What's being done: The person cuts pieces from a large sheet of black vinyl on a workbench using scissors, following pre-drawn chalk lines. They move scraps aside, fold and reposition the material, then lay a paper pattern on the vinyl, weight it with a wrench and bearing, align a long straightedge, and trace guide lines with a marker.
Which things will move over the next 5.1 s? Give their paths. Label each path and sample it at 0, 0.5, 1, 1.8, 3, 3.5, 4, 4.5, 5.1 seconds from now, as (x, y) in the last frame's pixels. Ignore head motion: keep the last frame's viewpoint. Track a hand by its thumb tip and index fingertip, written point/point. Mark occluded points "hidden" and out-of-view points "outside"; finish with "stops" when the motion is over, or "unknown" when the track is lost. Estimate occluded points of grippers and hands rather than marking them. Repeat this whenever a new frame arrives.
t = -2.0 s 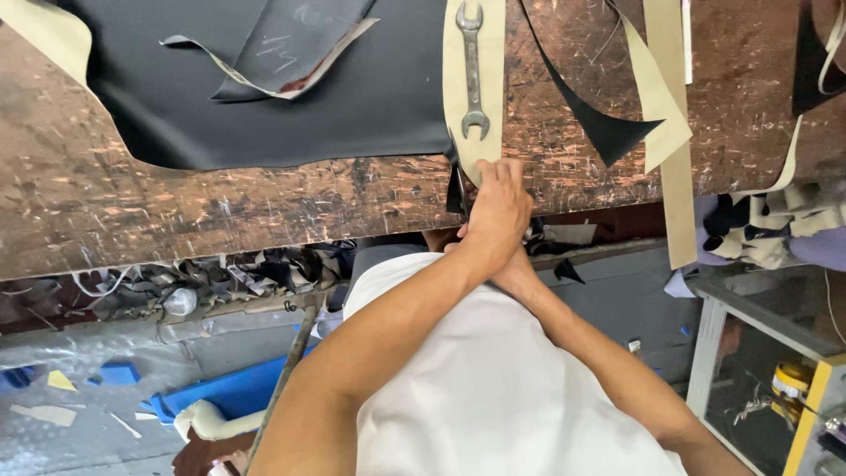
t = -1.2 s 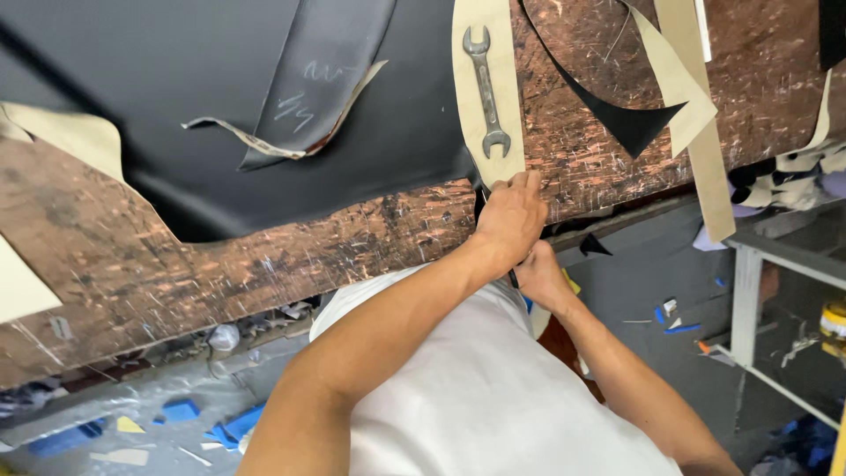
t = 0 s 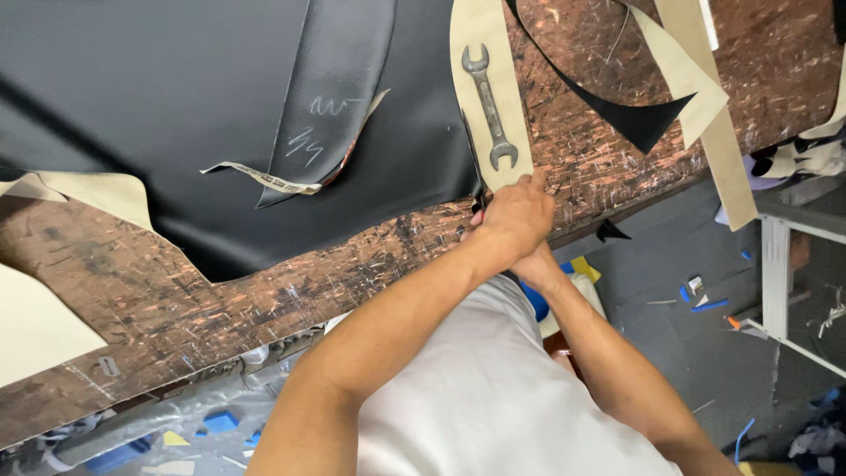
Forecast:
red-handled scissors: (478, 196) (469, 178) (418, 79) (405, 46) outside outside outside outside outside
crescent vinyl piece with beige backing: (490, 93) (458, 51) (440, 32) (437, 25) outside outside outside outside outside
large black vinyl sheet: (178, 86) (178, 86) (178, 86) (178, 86) (148, 12) outside outside outside outside
left hand: (544, 211)/(538, 204) (512, 54)/outside (488, 22)/outside outside outside outside outside outside outside
right hand: (480, 241)/(477, 219) (462, 218)/(461, 206) (438, 180)/(442, 168) (428, 147)/(444, 116) (361, 42)/(383, 46) outside/(364, 4) outside outside outside

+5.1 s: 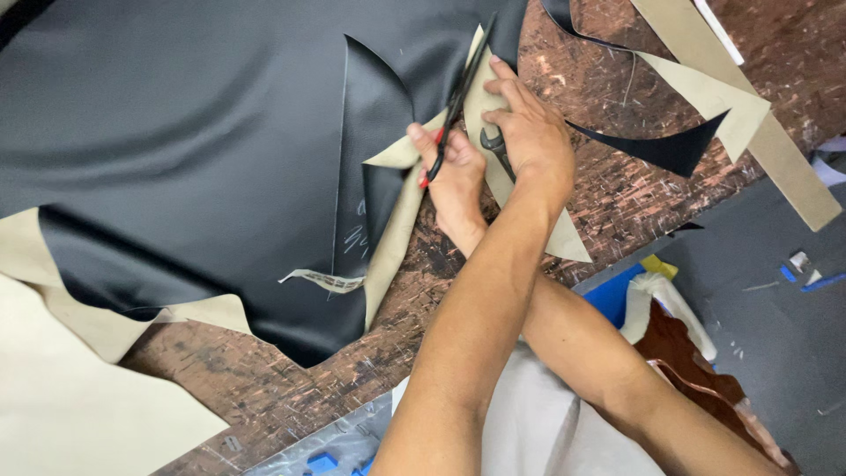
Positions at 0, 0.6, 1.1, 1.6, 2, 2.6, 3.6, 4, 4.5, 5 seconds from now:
red-handled scissors: (452, 116) (562, 249) (800, 139) outside outside stops
steel wrench: (505, 160) (545, 194) (714, 101) stops
white marking pencil: (719, 30) (719, 30) (719, 30) (719, 30) outside outside outside outside outside outside
crescent vinyl piece with beige backing: (494, 143) (666, 208) outside outside outside (806, 316) outside outside outside outside
large black vinyl sheet: (231, 156) (527, 258) stops
left hand: (539, 126)/(520, 100) (664, 160)/(648, 125) outside outside outside (843, 395)/(835, 390) outside outside outside outside
right hand: (412, 128)/(421, 139) (618, 328)/(627, 321) outside outside outside outside outside outside outside outside

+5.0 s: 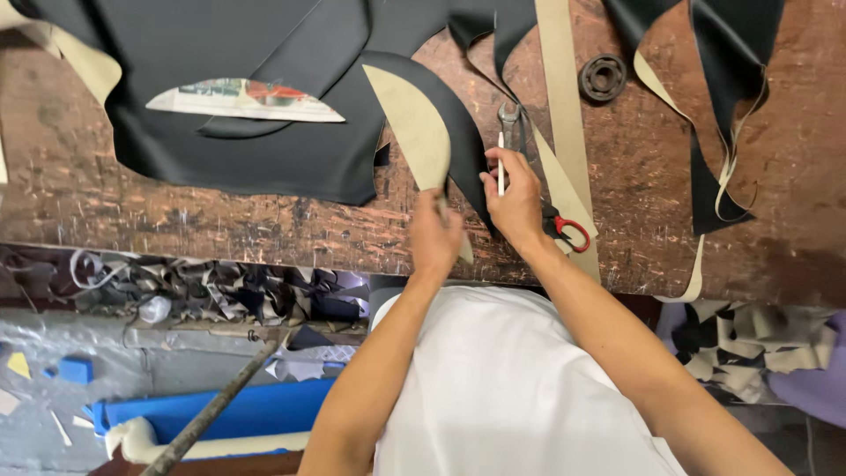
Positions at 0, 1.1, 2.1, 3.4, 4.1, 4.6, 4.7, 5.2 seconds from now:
white marking pencil: (501, 165) (460, 235) (474, 246) (459, 199) (489, 225) (521, 235) stops
crescent vinyl piece with beige backing: (423, 143) (341, 156) (353, 162) (348, 169) (352, 175) (380, 173) (383, 162) (468, 171)
crescent vinyl piece with beige backing: (460, 139) (400, 154) (417, 158) (418, 161) (432, 168) (432, 168) (432, 168) (470, 176)
left hand: (452, 216)/(434, 195) (413, 254)/(399, 188) (424, 259)/(407, 188) (412, 240)/(397, 177) (397, 220)/(373, 186) (400, 204)/(357, 196) (401, 201)/(366, 195) (509, 202)/(468, 140)
right hand: (484, 177)/(489, 153) (416, 238)/(406, 224) (442, 245)/(433, 235) (419, 212)/(414, 203) (454, 240)/(449, 229) (502, 235)/(490, 227) (510, 231)/(498, 220) (561, 230)/(549, 215)

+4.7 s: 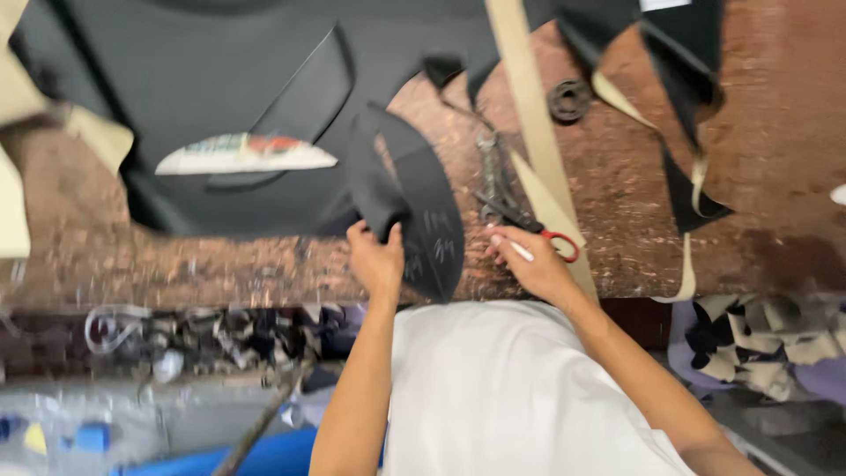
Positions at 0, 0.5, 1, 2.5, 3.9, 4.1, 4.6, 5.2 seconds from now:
white marking pencil: (517, 247) (556, 241) (578, 251) (730, 330) (759, 318) outside (807, 417) (776, 366)
crescent vinyl piece with beige backing: (377, 192) (452, 191) (465, 192) (676, 333) (718, 300) outside hidden hidden
crescent vinyl piece with beige backing: (430, 196) (459, 197) (469, 206) (575, 329) (581, 269) hidden hidden hidden
left hand: (396, 225)/(364, 223) (493, 216)/(449, 164) (485, 220)/(452, 173) (656, 315)/(652, 318) (617, 284)/(619, 282) (602, 285)/(606, 285) (588, 299)/(590, 299) (557, 308)/(561, 304)
right hand: (497, 241)/(486, 233) (543, 235)/(531, 223) (564, 245)/(554, 235) (708, 345)/(713, 319) (735, 314)/(738, 303) outside (797, 393)/(804, 388) (763, 349)/(768, 338)

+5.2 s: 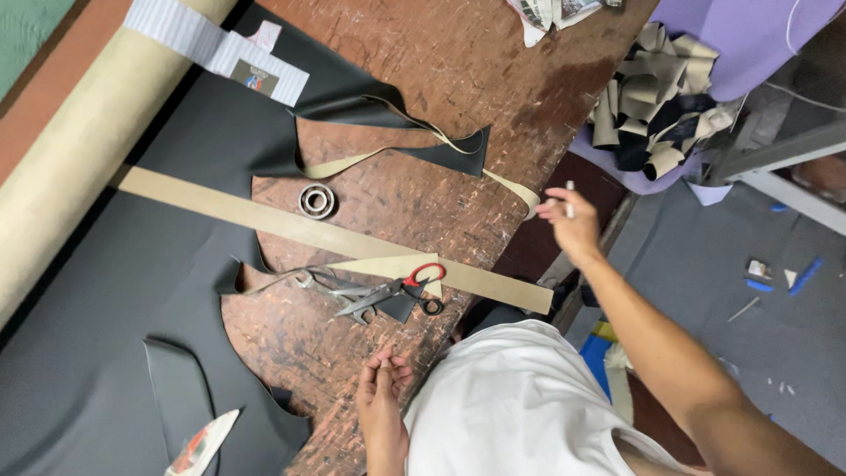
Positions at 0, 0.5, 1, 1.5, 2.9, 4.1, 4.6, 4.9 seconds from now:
white marking pencil: (570, 200) (486, 314) (416, 400) (372, 431) outside hidden outside outside
long beige strip: (324, 235) (285, 264) (252, 282) (230, 303) (244, 251) stops
stack of paper patterns: (558, 13) (558, 13) (558, 13) (558, 13) (558, 13) outside outside outside
left hand: (384, 361)/(391, 350) (301, 456)/(313, 440) outside outside (407, 237)/(414, 228) outside outside outside
right hand: (550, 201)/(546, 189) (463, 333)/(463, 313) (396, 419)/(395, 393) (359, 453)/(352, 428) outside outside outside outside

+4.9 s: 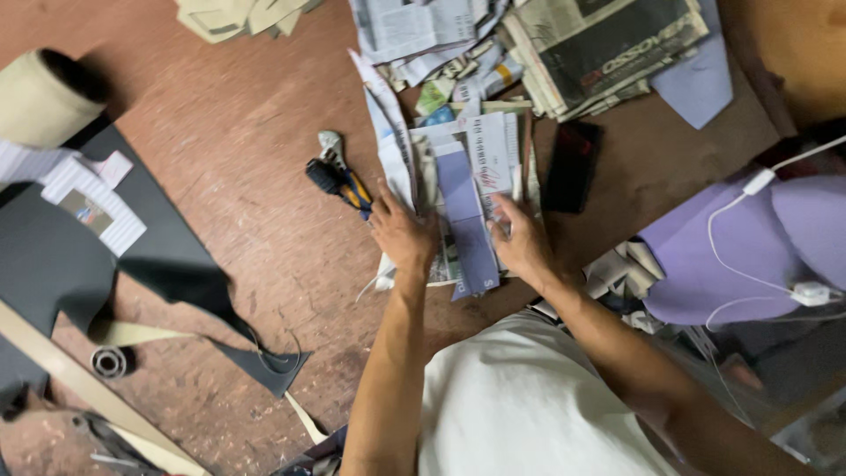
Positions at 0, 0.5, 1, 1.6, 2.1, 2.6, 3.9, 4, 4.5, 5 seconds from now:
white marking pencil: (535, 210) (563, 205) (555, 211) (534, 223) (532, 80) hidden outside outside outside (393, 262)
stack of paper patterns: (456, 201) (457, 203) (456, 204) (459, 214) (448, 118) outside outside outside (402, 7) (402, 7)
left hand: (431, 213)/(378, 183) (397, 228)/(391, 181) (418, 220)/(394, 209) (434, 238)/(382, 215) (409, 132)/(349, 79) outside (361, 3)/(352, 3) (369, 0)/outside (346, 47)/(346, 32) (374, 295)/(379, 287)
right hand: (492, 225)/(497, 196) (518, 235)/(539, 203) (504, 225)/(533, 198) (511, 227)/(509, 207) (506, 112)/(504, 74) outside outside outside outside (383, 290)/(370, 271)

